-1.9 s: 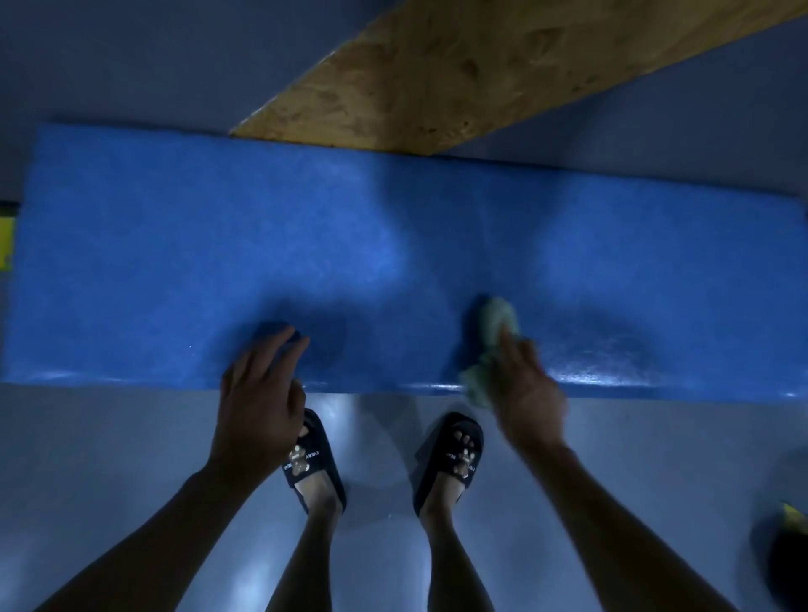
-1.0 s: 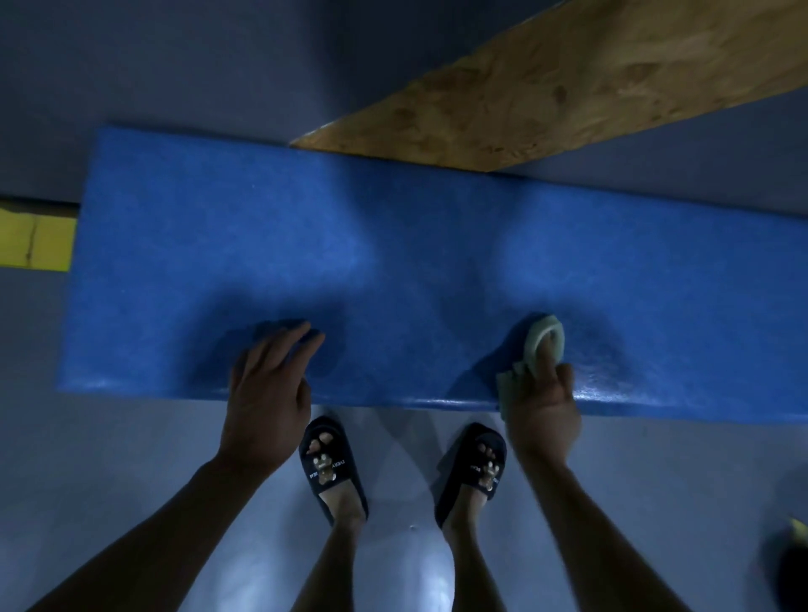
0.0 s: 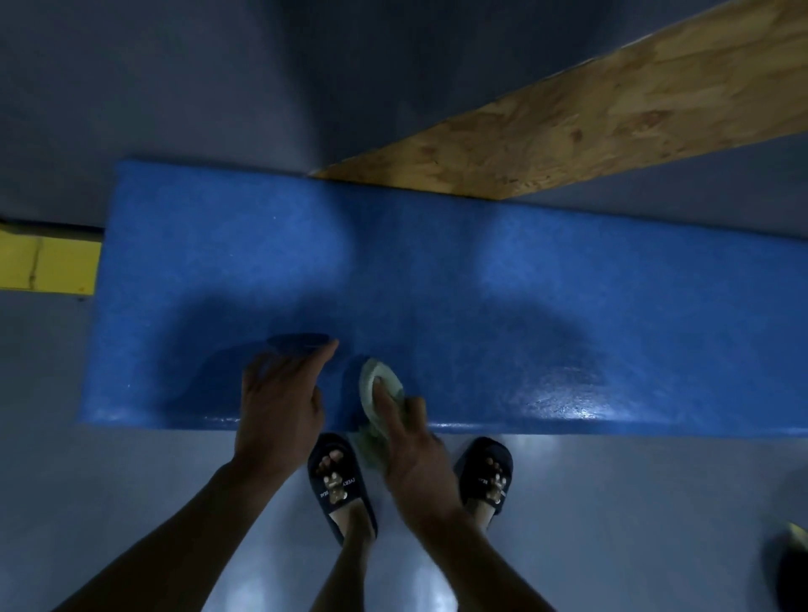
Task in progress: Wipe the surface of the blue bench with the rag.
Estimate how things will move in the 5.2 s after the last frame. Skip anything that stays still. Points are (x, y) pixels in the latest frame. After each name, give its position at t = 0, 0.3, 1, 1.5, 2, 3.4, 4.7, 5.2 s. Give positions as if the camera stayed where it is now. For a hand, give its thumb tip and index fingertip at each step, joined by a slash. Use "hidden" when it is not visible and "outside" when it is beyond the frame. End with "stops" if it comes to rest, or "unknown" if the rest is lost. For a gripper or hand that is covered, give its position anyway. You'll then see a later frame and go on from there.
light green rag: (376, 404) (568, 401) (603, 306) (485, 276) (398, 264) (490, 229) (256, 188) (283, 224)
left hand: (303, 393)/(327, 344) (309, 396)/(330, 346) (352, 390)/(338, 308) (355, 385)/(332, 296) (354, 390)/(332, 304) (358, 388)/(333, 306) (190, 307)/(187, 255) (186, 299)/(191, 256)
right hand: (373, 434)/(380, 378) (561, 433)/(583, 378) (581, 339)/(616, 292) (490, 319)/(497, 263) (409, 307)/(398, 246) (493, 259)/(494, 209) (257, 225)/(255, 174) (267, 267)/(288, 210)

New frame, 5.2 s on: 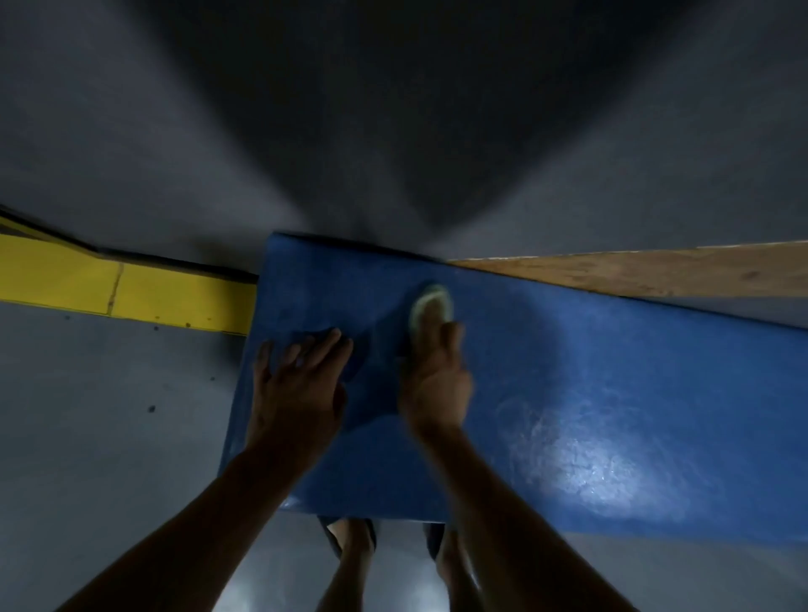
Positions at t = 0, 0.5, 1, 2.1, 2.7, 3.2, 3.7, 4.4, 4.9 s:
light green rag: (429, 315) (536, 346) (580, 399) (510, 472) (400, 483) (482, 478) (509, 490) (474, 450) (479, 442)
left hand: (335, 387)/(340, 342) (352, 381)/(343, 347) (351, 378)/(344, 348) (374, 510)/(371, 463) (304, 502)/(313, 458) (234, 497)/(248, 450) (208, 487)/(227, 442) (208, 456)/(239, 420) (232, 434)/(249, 388)
right hand: (407, 354)/(437, 304) (504, 376)/(546, 334) (557, 422)/(600, 377) (517, 517)/(520, 465) (383, 532)/(403, 479) (460, 520)/(489, 473) (484, 507)/(525, 465) (446, 475)/(482, 433) (461, 449)/(496, 410)

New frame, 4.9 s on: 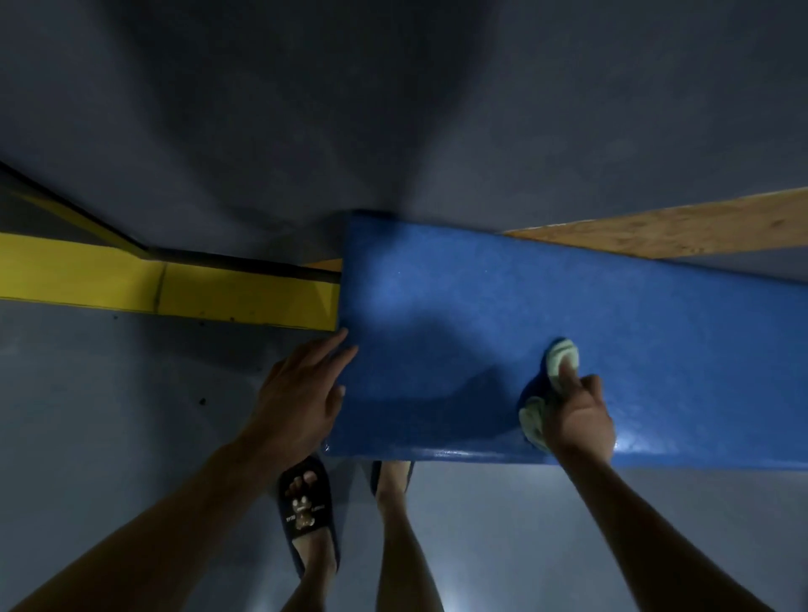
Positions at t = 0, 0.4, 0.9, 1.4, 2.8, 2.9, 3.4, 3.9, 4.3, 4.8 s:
light green rag: (553, 385) (414, 348) (415, 286) (440, 252) (384, 232) (413, 249) (395, 221) (347, 225) (347, 263) (337, 310)
left hand: (343, 386)/(352, 346) (360, 367)/(356, 309) (373, 354)/(367, 297) (371, 360)/(367, 297) (371, 359)/(366, 290) (370, 363)/(365, 292) (365, 348)/(358, 288) (308, 349)/(309, 313) (299, 362)/(305, 333) (285, 381)/(296, 358)
right hand: (538, 392)/(565, 356) (422, 378)/(421, 327) (402, 324)/(416, 273) (428, 284)/(445, 238) (384, 266)/(381, 223) (416, 269)/(410, 221) (388, 236)/(394, 217) (363, 256)/(346, 208) (363, 284)/(330, 243) (360, 342)/(322, 304)

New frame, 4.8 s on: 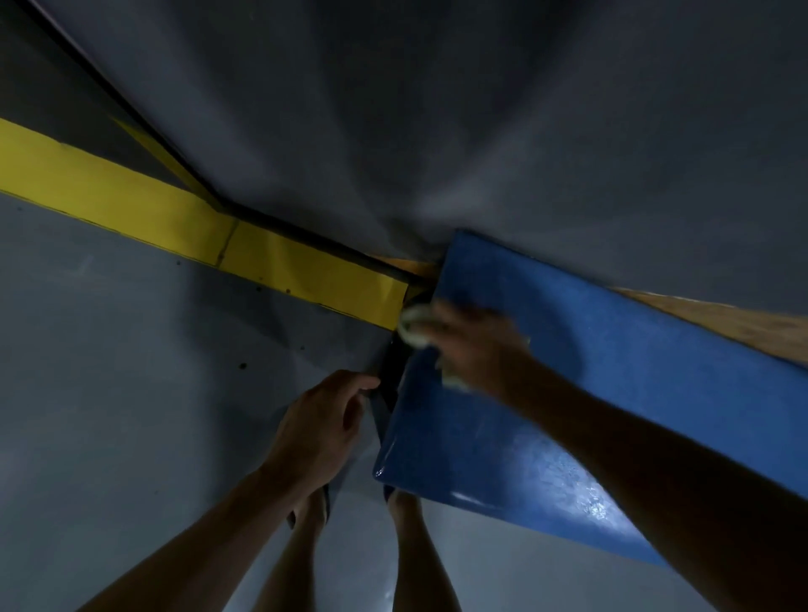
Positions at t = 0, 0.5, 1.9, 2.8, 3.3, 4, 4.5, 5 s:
light green rag: (425, 336) (394, 403) (598, 476) (403, 506) (444, 421) (487, 307) (557, 323) (498, 464)
left hand: (359, 400)/(375, 377) (333, 399)/(352, 383) (378, 488)/(403, 465) (299, 466)/(325, 445) (303, 455)/(327, 437) (319, 391)/(341, 378) (348, 371)/(370, 363) (441, 391)/(474, 390)
right hand: (441, 374)/(413, 326) (405, 428)/(374, 402) (564, 524)/(600, 469) (384, 563)/(360, 526) (424, 455)/(397, 418) (456, 342)/(432, 295) (532, 345)/(545, 302) (474, 510)/(479, 457)

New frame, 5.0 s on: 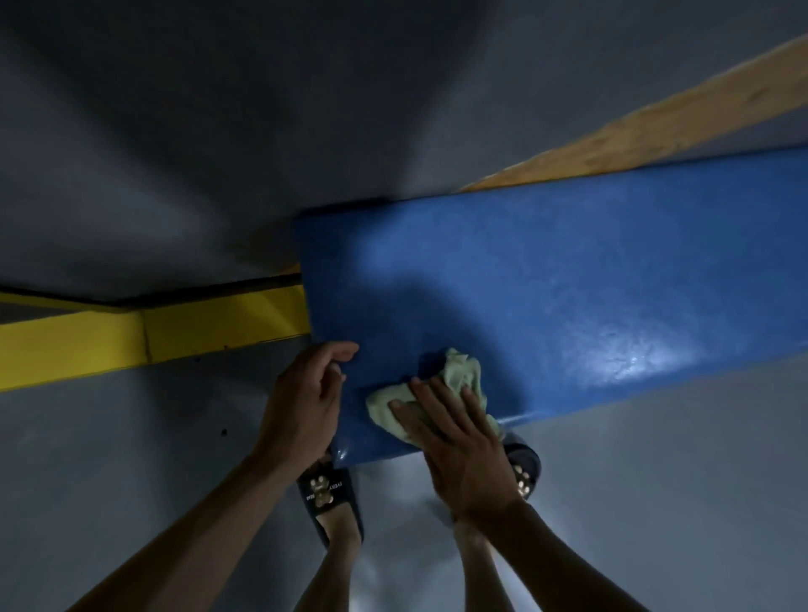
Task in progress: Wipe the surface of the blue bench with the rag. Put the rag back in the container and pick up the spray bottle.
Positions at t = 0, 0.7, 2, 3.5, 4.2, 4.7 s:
light green rag: (427, 396) (661, 360) outside outside outside outside
left hand: (331, 366)/(358, 349) (729, 369)/(781, 364) unknown
right hand: (428, 445)/(402, 400) outside/(799, 344) unknown

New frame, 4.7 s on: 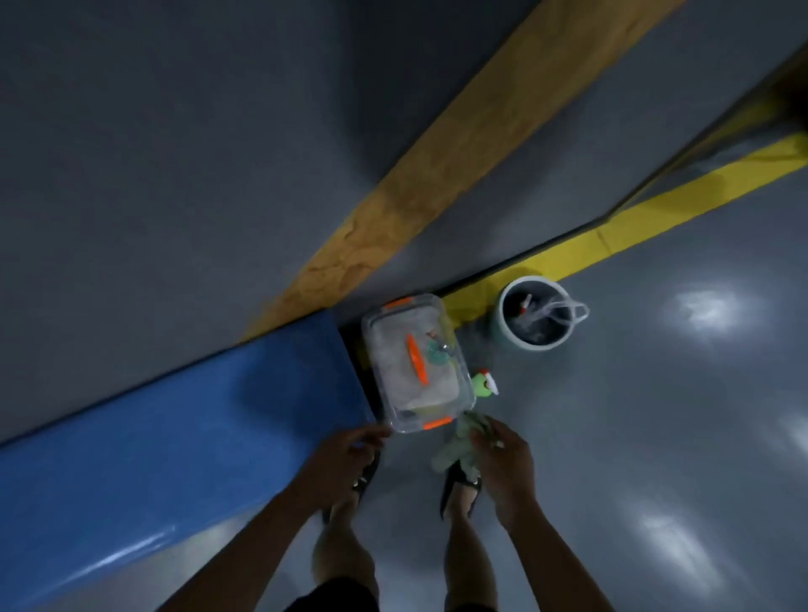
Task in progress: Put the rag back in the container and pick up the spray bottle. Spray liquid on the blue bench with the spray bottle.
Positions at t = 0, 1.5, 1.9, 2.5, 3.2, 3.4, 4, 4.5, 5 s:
light green rag: (462, 447) (423, 403) stops
teal spray bottle with grey trigger: (437, 351) (428, 363) (373, 413) (297, 505) (346, 514) (366, 522) (394, 523) (402, 533) (409, 491)
left hand: (374, 450)/(393, 431) (371, 416)/(378, 410) (350, 383)/(341, 412) (230, 451)/(213, 516) (220, 459)/(200, 560) (210, 462)/(212, 572) (298, 520)/(307, 502) (324, 515)/(318, 503) outside
right hand: (467, 428)/(466, 419) (431, 359)/(433, 358) (375, 405)/(377, 399) (266, 487)/(278, 485) (263, 517)/(286, 501) (278, 512)/(288, 513) (296, 537)/(313, 521) (312, 545)/(289, 506) (341, 491)/(329, 483)

